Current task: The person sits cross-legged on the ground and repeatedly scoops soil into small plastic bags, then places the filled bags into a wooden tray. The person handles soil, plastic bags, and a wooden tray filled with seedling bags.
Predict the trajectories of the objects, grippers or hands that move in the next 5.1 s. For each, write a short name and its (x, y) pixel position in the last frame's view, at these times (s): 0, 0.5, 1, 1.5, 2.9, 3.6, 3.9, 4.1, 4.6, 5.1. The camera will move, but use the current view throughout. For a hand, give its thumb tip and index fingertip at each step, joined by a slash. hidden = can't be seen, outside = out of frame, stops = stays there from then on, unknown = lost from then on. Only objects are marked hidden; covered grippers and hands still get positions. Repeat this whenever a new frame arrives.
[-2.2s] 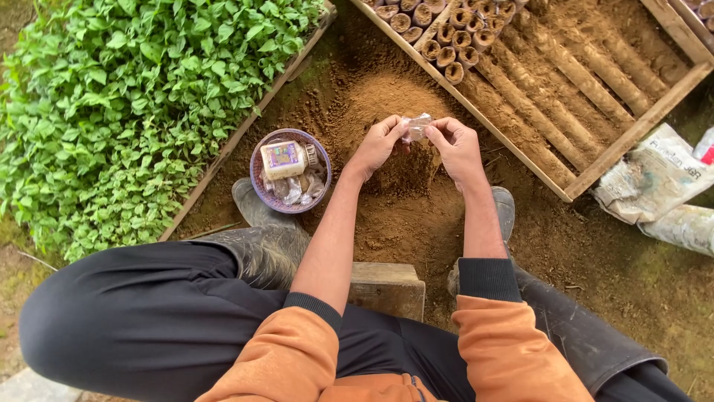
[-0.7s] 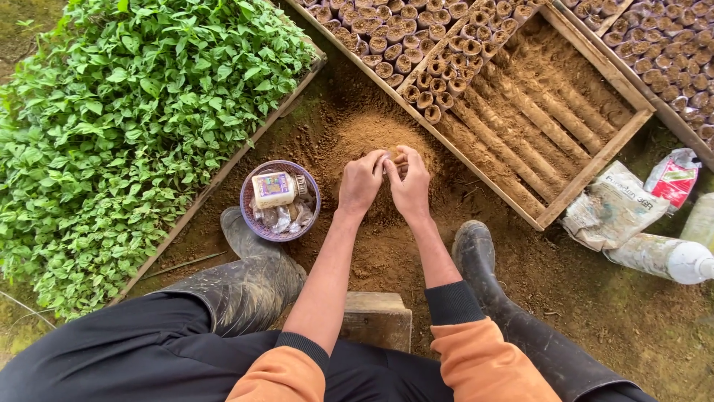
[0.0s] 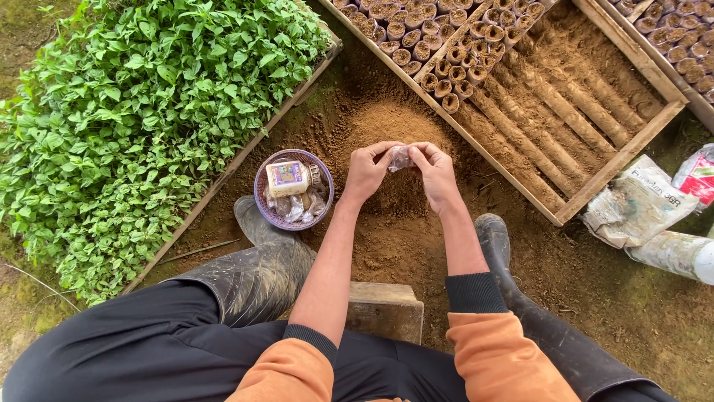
small clear plastic seedling bag: (399, 157) (403, 148) (398, 149) (388, 145) (387, 161) (385, 160) stops
left hand: (400, 147)/(405, 146) (377, 132)/(384, 126) (391, 142)/(386, 126) (378, 133)/(370, 108) (390, 189)/(383, 181) (388, 187)/(384, 177) (386, 185)/(384, 175) (386, 184)/(384, 175) (386, 192)/(380, 179) (388, 186)/(380, 178)
right hand: (410, 147)/(405, 147) (418, 141)/(415, 142) (402, 147)/(404, 143) (407, 157)/(405, 143) (418, 163)/(407, 146) (413, 166)/(407, 148) (402, 167)/(391, 154) (407, 164)/(388, 143) (409, 163)/(400, 152) (419, 179)/(428, 143)

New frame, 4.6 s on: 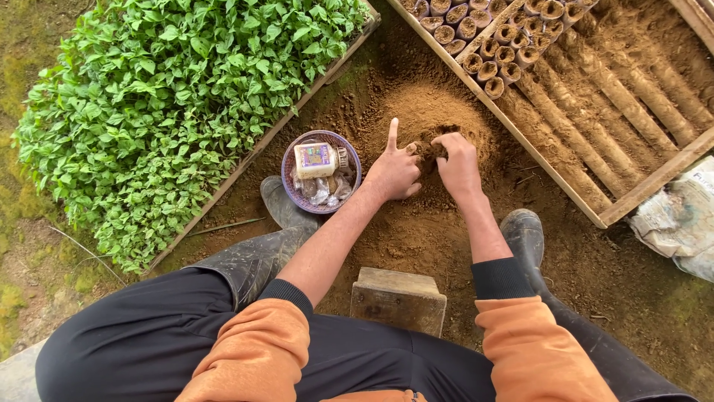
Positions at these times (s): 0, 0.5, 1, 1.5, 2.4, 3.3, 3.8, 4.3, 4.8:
right hand: (441, 154)/(433, 142) (451, 172)/(464, 135) (425, 165)/(414, 136) (434, 172)/(422, 127) (434, 163)/(428, 130) (443, 153)/(437, 128) (432, 160)/(427, 145) (429, 178)/(422, 139) (432, 167)/(423, 141)

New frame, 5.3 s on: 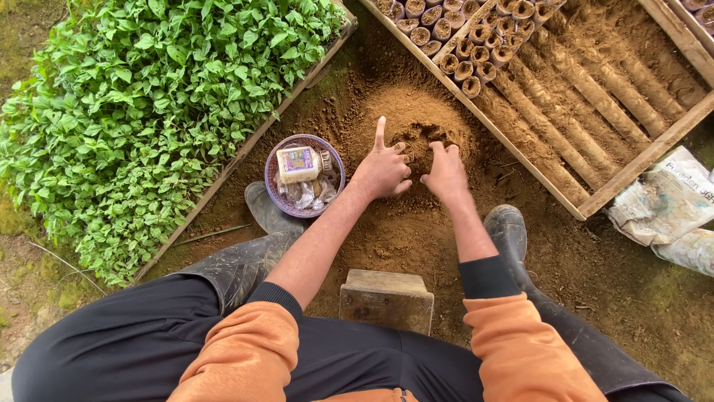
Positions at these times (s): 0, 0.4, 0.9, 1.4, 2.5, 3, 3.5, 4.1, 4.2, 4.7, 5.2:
small clear plastic seedling bag: (400, 150) (403, 152) (404, 150) (402, 153) (400, 152) (409, 160) (399, 148) (397, 150) (396, 149) (377, 156) (393, 159)
left hand: (406, 179)/(399, 172) (407, 180)/(403, 171) (405, 182)/(400, 171) (403, 183)/(410, 160) (408, 186)/(405, 167) (403, 162)/(408, 165) (379, 128)/(408, 131) (383, 131)/(402, 130) (380, 131)/(396, 129) (368, 139)/(379, 145) (384, 136)/(400, 142)
right hand: (425, 178)/(432, 147) (424, 168)/(414, 152) (421, 179)/(415, 144) (414, 165)/(402, 151) (417, 169)/(409, 159) (412, 157)/(411, 159) (411, 153)/(405, 148) (411, 154)/(392, 147) (407, 154)/(392, 151) (410, 172)/(403, 156) (391, 157)/(391, 142)

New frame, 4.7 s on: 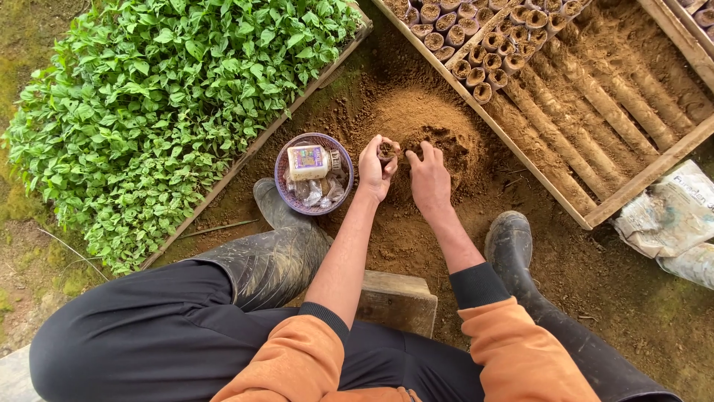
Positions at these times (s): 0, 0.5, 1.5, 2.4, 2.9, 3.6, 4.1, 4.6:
small clear plastic seedling bag: (386, 152) (402, 155) (410, 151) (408, 147) (394, 146) (405, 145) stops
left hand: (378, 135)/(388, 141) (393, 132)/(409, 139) (407, 131)/(420, 142) (404, 128)/(415, 136) (389, 131)/(397, 134) (400, 127)/(412, 131) (401, 133)/(419, 135) (403, 134)/(416, 137)
right hand: (417, 168)/(411, 153) (400, 152)/(401, 136) (427, 152)/(406, 142) (427, 148)/(408, 143) (430, 164)/(438, 138) (407, 150)/(414, 132) stops

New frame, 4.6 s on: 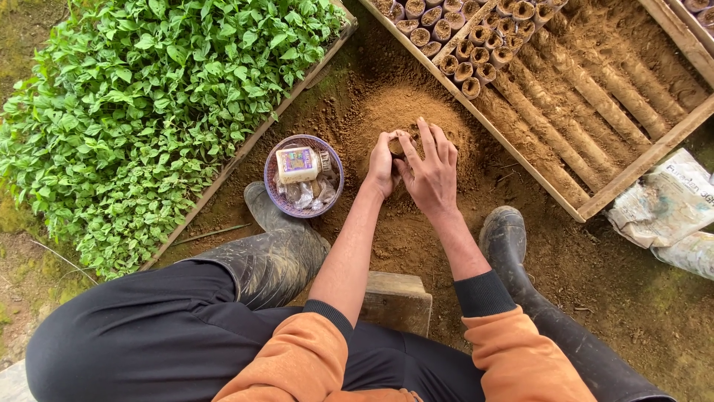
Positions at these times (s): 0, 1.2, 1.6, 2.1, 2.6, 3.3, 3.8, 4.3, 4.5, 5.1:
small clear plastic seedling bag: (397, 147) (383, 147) (396, 146) (399, 144) (399, 142) (394, 144) (392, 143) (393, 145) (395, 149) (410, 158)
left hand: (392, 135)/(406, 137) (373, 130)/(388, 135) (391, 133)/(400, 138) (390, 136)/(409, 138) (388, 132)/(407, 133) (385, 130)/(403, 134) (374, 128)/(398, 130) (374, 129)/(403, 130) (378, 130)/(406, 126) (389, 136)/(418, 135)
right hand: (396, 156)/(400, 136) (415, 157)/(412, 153) (388, 154)/(396, 132) (395, 157)/(397, 138) (393, 160)/(395, 137) (390, 157)/(394, 131) (390, 158)/(409, 123) (391, 158)/(390, 137) (394, 159)/(389, 132) (412, 168)/(411, 159)

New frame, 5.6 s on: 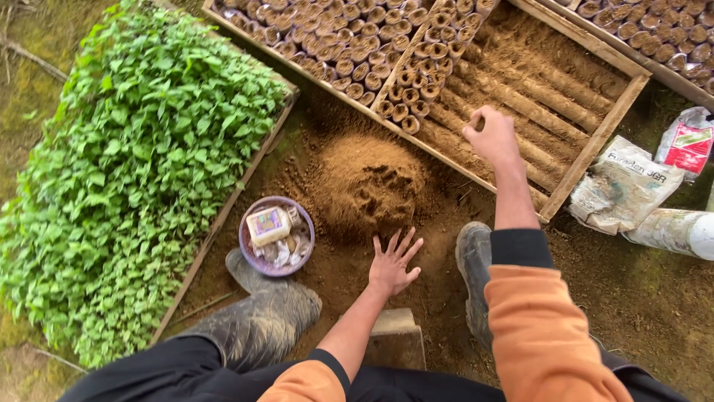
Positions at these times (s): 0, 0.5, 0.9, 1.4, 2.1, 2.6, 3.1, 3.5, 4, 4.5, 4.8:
small clear plastic seedling bag: (477, 123) (496, 23) (498, 10) (507, 8) hidden hidden hidden hidden hidden hidden hidden
small clear plastic seedling bag: hidden hidden hidden hidden hidden hidden (294, 243) (288, 233) (348, 170) (414, 179) (387, 177)
left hand: (416, 268)/(419, 241) (411, 292)/(420, 247) (408, 289)/(419, 249) (411, 291)/(423, 249) (437, 251)/(430, 229) (272, 231)/(276, 223) (249, 249)/(248, 243) (273, 241)/(275, 235) (338, 175)/(340, 174) (399, 176)/(400, 181) (374, 169)/(375, 159)
right hand: (464, 134)/(468, 125) (493, 27)/(501, 13) (487, 15)/outside (497, 20)/(505, 3) (394, 151)/(392, 142) (307, 234)/(305, 233) (311, 242)/(310, 239) (298, 226)/(300, 227) (361, 170)/(358, 174) (424, 187)/(424, 152) (388, 182)/(391, 174)

